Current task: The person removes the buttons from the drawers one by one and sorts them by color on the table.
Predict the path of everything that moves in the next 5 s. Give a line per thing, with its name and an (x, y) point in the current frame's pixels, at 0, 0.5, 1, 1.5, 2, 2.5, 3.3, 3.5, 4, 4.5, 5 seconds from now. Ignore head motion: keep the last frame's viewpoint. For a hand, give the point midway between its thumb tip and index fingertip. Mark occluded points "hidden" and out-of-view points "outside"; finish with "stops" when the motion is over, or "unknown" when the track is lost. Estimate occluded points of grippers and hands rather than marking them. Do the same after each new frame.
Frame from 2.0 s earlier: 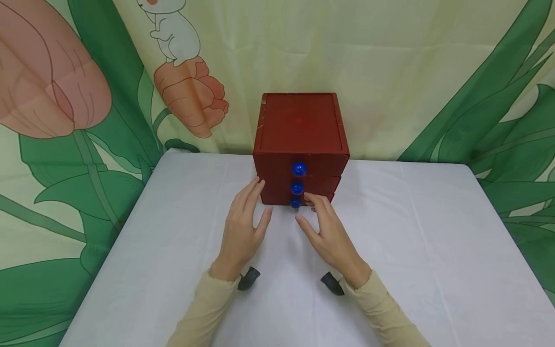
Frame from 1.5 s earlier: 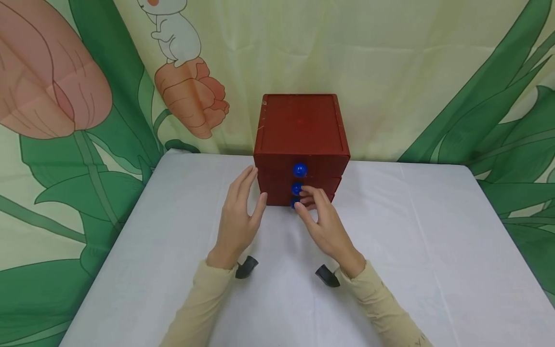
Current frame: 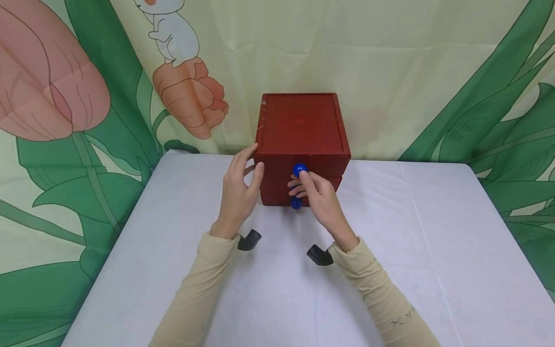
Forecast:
red drawer with blue knob: (302, 166) (301, 166) (302, 166) (302, 169) (302, 172) (303, 178) (303, 187) (304, 190) (304, 194) (304, 199) (306, 205)
right hand: (298, 175) (299, 172) (299, 173) (299, 177) (299, 181) (300, 188) (301, 201) (301, 204) (301, 209) (302, 215) (302, 222)

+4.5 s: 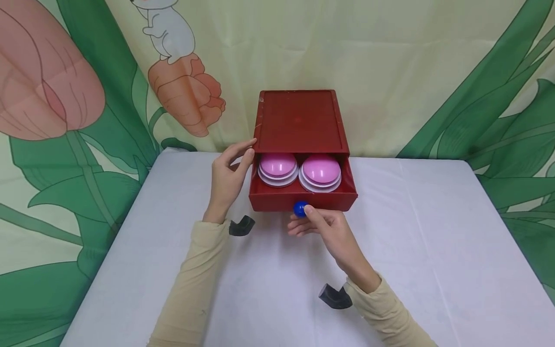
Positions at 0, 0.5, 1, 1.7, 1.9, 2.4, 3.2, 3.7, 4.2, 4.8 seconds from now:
red drawer with blue knob: (303, 198) (304, 204) (305, 209) (304, 213) stops
right hand: (301, 214) (301, 221) (300, 226) (301, 232) (301, 233) (302, 237) (317, 235) (331, 228) (343, 216) (346, 200)

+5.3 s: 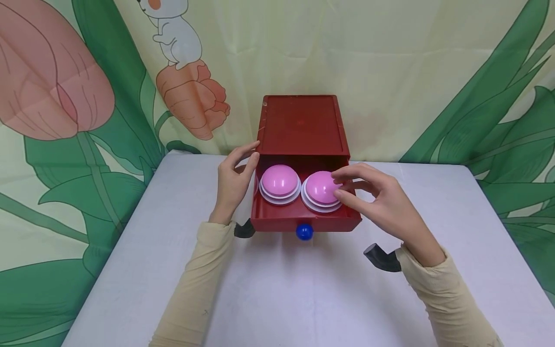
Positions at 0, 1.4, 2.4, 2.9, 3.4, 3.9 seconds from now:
pink dome button with white base: (323, 190) (323, 190) (323, 192) (323, 190) (322, 180) (333, 172)
right hand: (339, 188) (321, 193) (318, 194) (319, 192) (320, 183) (335, 173)

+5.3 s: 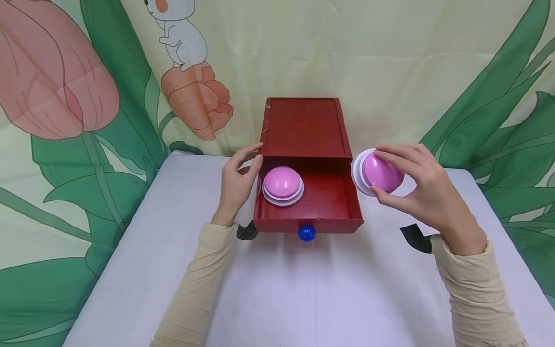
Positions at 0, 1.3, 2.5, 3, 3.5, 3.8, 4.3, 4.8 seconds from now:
pink dome button with white base: (378, 173) (374, 182) (362, 189) stops
right hand: (380, 177) (372, 182) (359, 189) (355, 192) (355, 193) (354, 192) (355, 189) (357, 187)

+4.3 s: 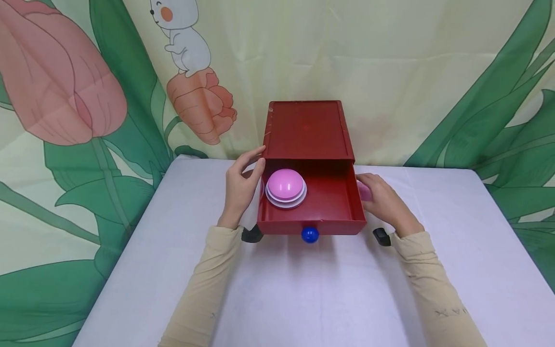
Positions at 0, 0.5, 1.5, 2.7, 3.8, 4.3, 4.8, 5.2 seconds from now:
right hand: (358, 190) (360, 188) (366, 172) (329, 173) (295, 184) (286, 187) (281, 190) (283, 191)

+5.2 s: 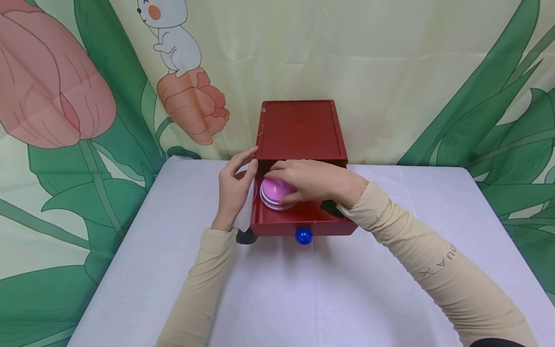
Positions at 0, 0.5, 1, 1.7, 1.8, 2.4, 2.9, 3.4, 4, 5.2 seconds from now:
pink dome button with white base: (279, 191) (281, 194) (284, 195) (293, 190) (295, 190) (305, 187) (320, 179) (336, 177) (358, 174) (381, 179)
right hand: (276, 192) (279, 197) (282, 199) (291, 195) (294, 195) (305, 188) (323, 181) (341, 180) (366, 178) (387, 182)

